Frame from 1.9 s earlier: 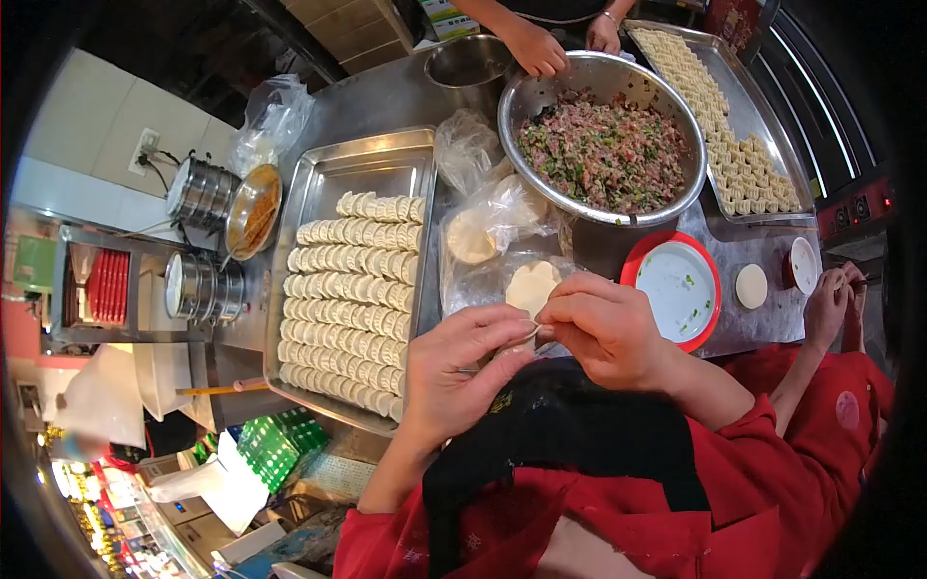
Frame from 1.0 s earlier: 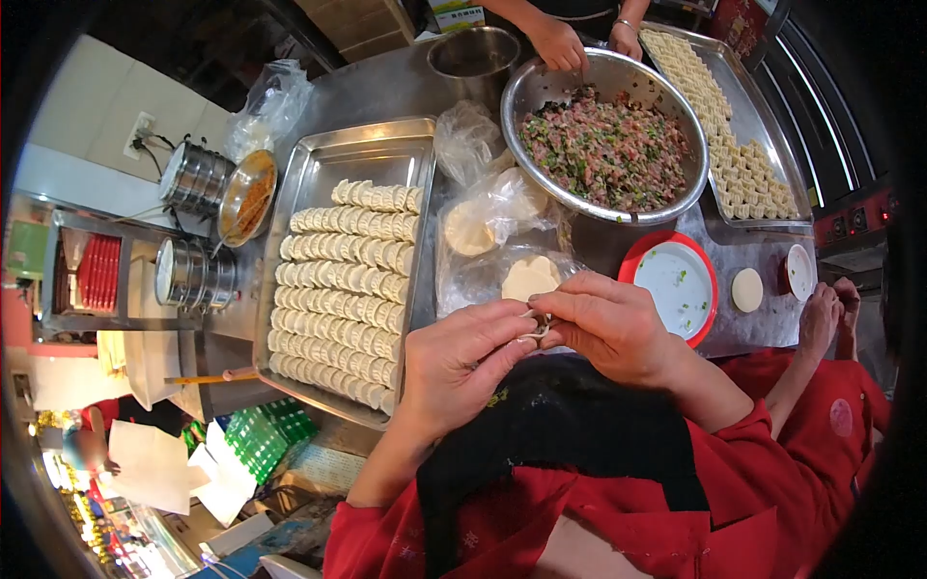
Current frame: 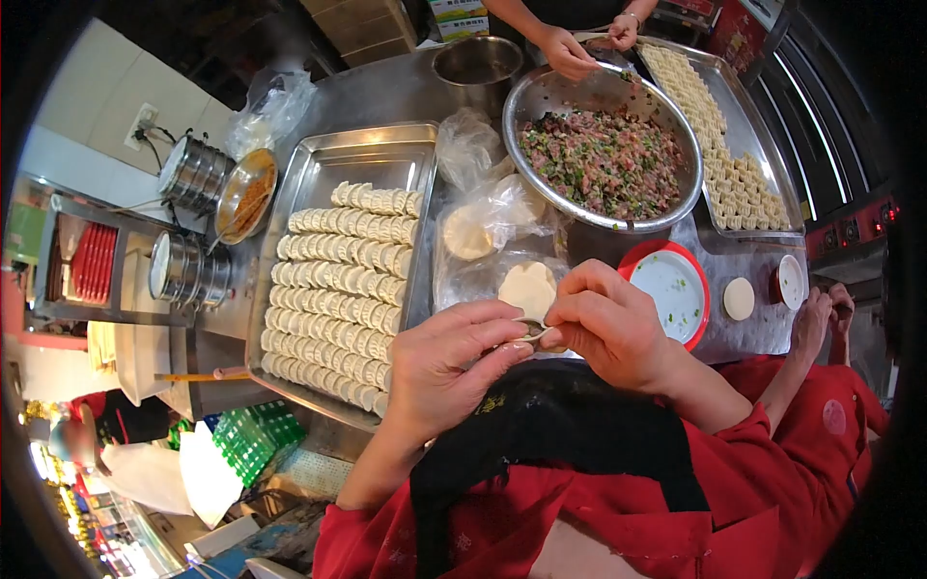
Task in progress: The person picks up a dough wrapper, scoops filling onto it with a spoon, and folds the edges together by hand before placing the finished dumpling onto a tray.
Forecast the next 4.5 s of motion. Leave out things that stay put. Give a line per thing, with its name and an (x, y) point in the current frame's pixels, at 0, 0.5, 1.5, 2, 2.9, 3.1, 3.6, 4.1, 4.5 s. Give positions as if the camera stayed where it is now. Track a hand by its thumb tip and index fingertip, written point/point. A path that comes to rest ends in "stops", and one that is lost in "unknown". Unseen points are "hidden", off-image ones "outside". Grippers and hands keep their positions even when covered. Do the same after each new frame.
pleated dumpling: (532, 333) (531, 334) (526, 332) (522, 343) (515, 361) (519, 354) (457, 300) (449, 294) (354, 216)
left hand: (519, 346)/(519, 325) (520, 344)/(522, 325) (514, 347)/(520, 328) (500, 337)/(509, 309) (514, 368)/(505, 281) (513, 364)/(513, 286) (478, 310)/(459, 263) (481, 306)/(476, 269) (370, 217)/(364, 202)
right hand: (548, 336)/(556, 315) (542, 342)/(548, 320) (537, 341)/(536, 318) (526, 342)/(524, 322) (518, 335)/(516, 318) (507, 342)/(499, 318) (487, 305)/(488, 285) (475, 299)/(466, 286) (496, 284)/(495, 263)

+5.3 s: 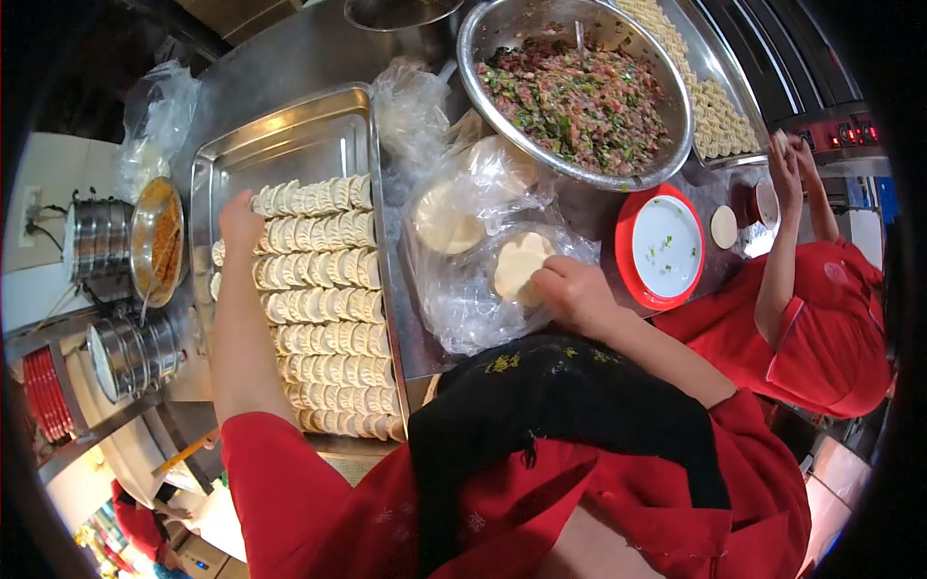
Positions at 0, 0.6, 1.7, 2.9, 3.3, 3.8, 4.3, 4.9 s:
round dough wrapper / dumpling: (523, 269) hidden (569, 256) (570, 225) (562, 227) (556, 254) (552, 257) (547, 259)
left hand: (249, 213)/(248, 187) (425, 274)/(421, 244) (561, 237)/(567, 226) (561, 200)/(565, 204) (554, 210)/(565, 204) (546, 233)/(554, 228) (544, 236)/(553, 232) (539, 237)/(548, 233)
right hand: (541, 293)/(538, 284) (509, 284)/(503, 278) (646, 162)/(645, 155) (569, 92)/(567, 90) (558, 114)/(553, 114) (617, 158)/(618, 150) (634, 186)/(633, 179) (638, 203)/(634, 184)

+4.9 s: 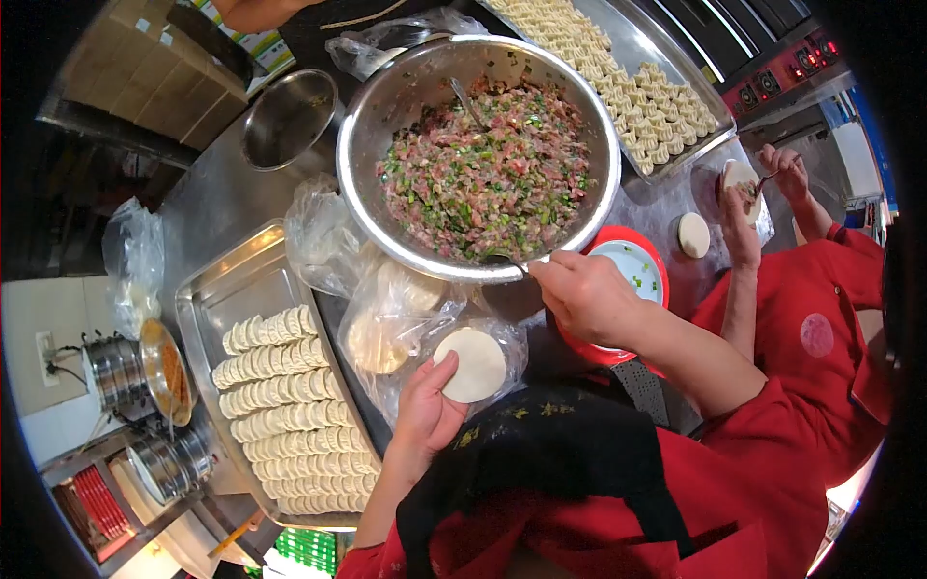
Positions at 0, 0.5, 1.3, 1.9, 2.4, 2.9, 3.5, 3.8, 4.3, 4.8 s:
round dough wrapper / dumpling: (469, 365) (471, 366) (469, 361) (471, 358) (478, 362) (495, 349) (489, 309) (509, 297) (520, 332) (529, 363)
metal spoon: (517, 265) (576, 261) (578, 180) (570, 226) (542, 219) (552, 238) (556, 232) (538, 307) (561, 371) (560, 395)
left hand: (451, 352)/(467, 337) (453, 355)/(470, 337) (447, 350)/(468, 334) (450, 346)/(471, 330) (457, 348)/(477, 334) (477, 335)/(494, 323) (451, 292)/(484, 273) (459, 284)/(510, 258) unknown
right hand: (546, 294)/(537, 275) (612, 269)/(597, 253) (597, 206)/(596, 200) (586, 229)/(589, 225) (579, 235)/(568, 227) (586, 239)/(574, 243) (589, 237)/(569, 230) (573, 352)/(570, 328) (588, 403)/(585, 393) (598, 428)/(589, 423)

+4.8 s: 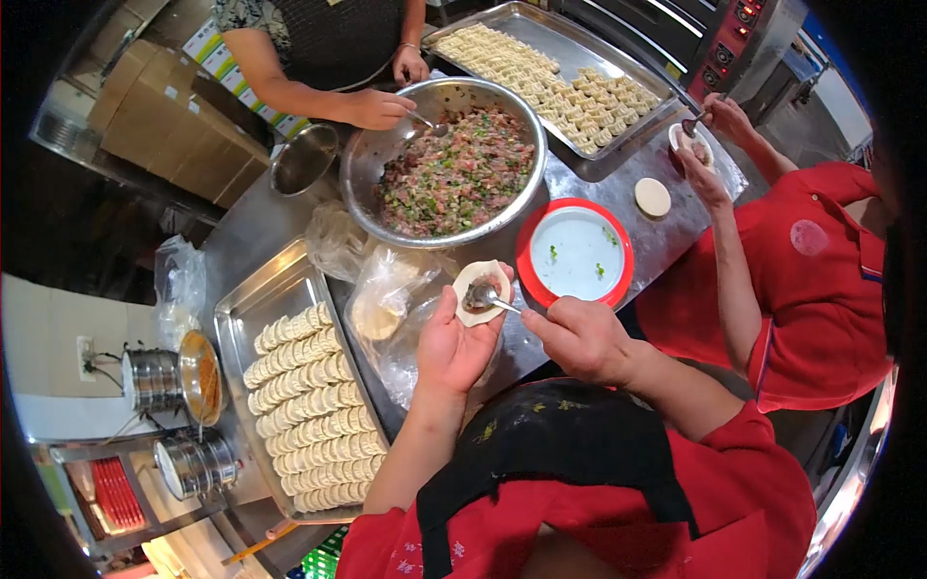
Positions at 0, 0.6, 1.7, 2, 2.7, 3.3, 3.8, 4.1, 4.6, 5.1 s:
round dough wrapper / dumpling: (481, 292) (520, 283) (463, 292) (449, 317) (435, 333) (407, 318) (410, 398) (415, 402) (446, 403) (451, 396)
metal spoon: (501, 304) (552, 287) (501, 250) (460, 277) (474, 217) (480, 227) stops
left hand: (445, 284)/(483, 265) (487, 269)/(522, 255) (423, 285)/(456, 264) (381, 304)/(441, 282) (375, 323)/(428, 299) (350, 344)/(394, 295) (371, 383)/(385, 345) (428, 401)/(426, 373) (455, 423)/(443, 391) (471, 404)/(462, 381)
right hand: (549, 337)/(527, 319) (585, 331)/(576, 301) (539, 262)/(531, 251) (497, 269)/(490, 267) (486, 209)/(490, 206) (453, 344)/(444, 337) (436, 388)/(439, 377) (427, 369)/(428, 365) (485, 412)/(486, 385) (483, 397)/(473, 374)

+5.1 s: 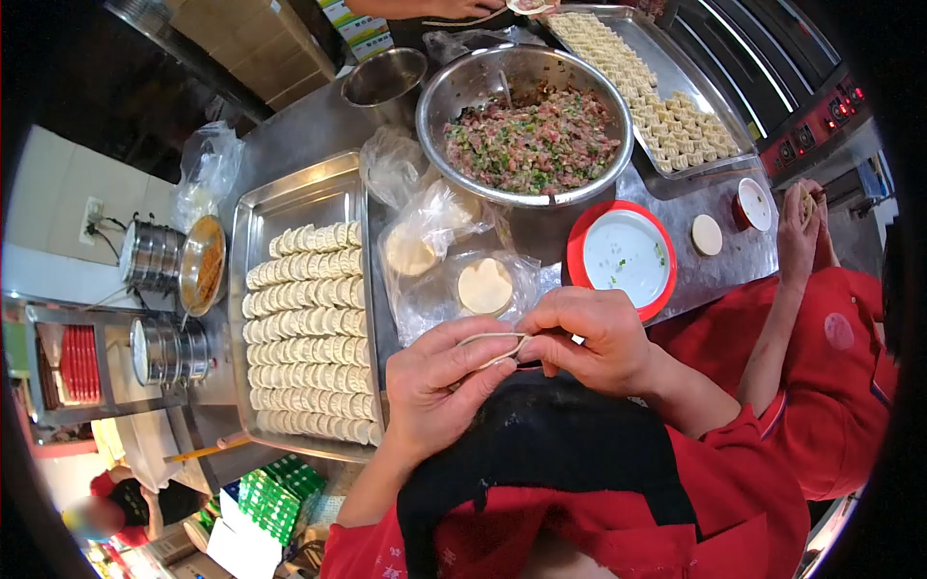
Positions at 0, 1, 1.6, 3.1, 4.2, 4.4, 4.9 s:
round dough wrapper / dumpling: (492, 350) (486, 324) (492, 324) (506, 339) (506, 336) (509, 337) (498, 336)
left hand: (510, 365)/(512, 337) (498, 325)/(500, 300) (485, 337)/(485, 317) (494, 356)/(491, 335) (490, 352)/(482, 332) (496, 355)/(489, 335) (485, 356)/(484, 337)
right hand: (525, 362)/(523, 334) (511, 313)/(507, 294) (510, 328)/(513, 308) (518, 345)/(517, 324) (513, 344)/(511, 325) (514, 342)/(508, 322) (505, 343)/(500, 326)

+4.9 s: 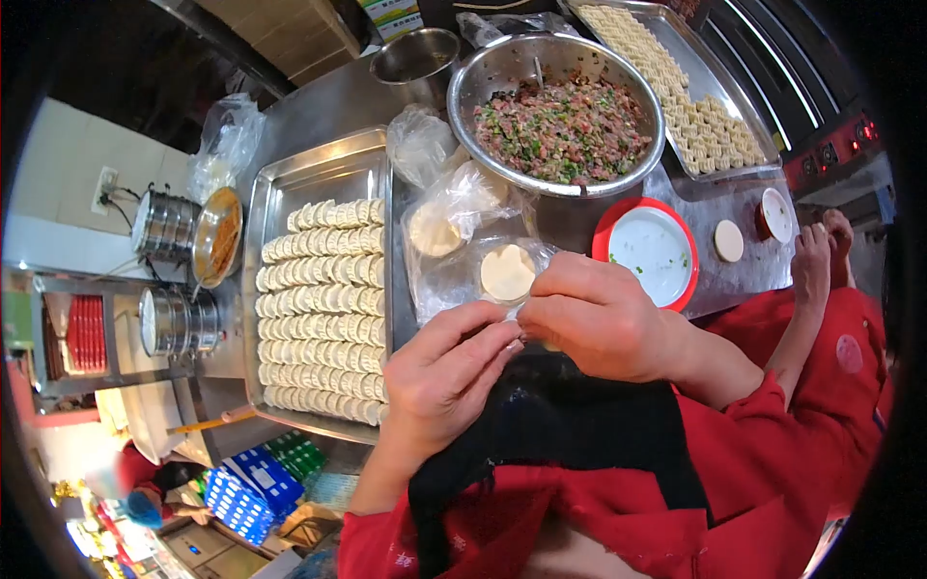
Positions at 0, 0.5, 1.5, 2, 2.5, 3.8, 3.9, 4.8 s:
round dough wrapper / dumpling: (524, 324) (523, 341) (522, 358) (456, 318) (462, 315) (287, 222) stops
left hand: (514, 345)/(516, 325) (498, 345)/(507, 330) (509, 361)/(490, 280) (455, 347)/(432, 296) (463, 325)/(451, 278) (285, 227)/(277, 211) (286, 230)/(273, 211) (490, 339)/(485, 321)
right hand: (535, 333)/(533, 315) (541, 339)/(543, 322) (517, 364)/(518, 352) (467, 346)/(458, 322) (454, 334)/(442, 312) (511, 262)/(507, 255) (506, 274)/(501, 268) (501, 290)/(502, 286)

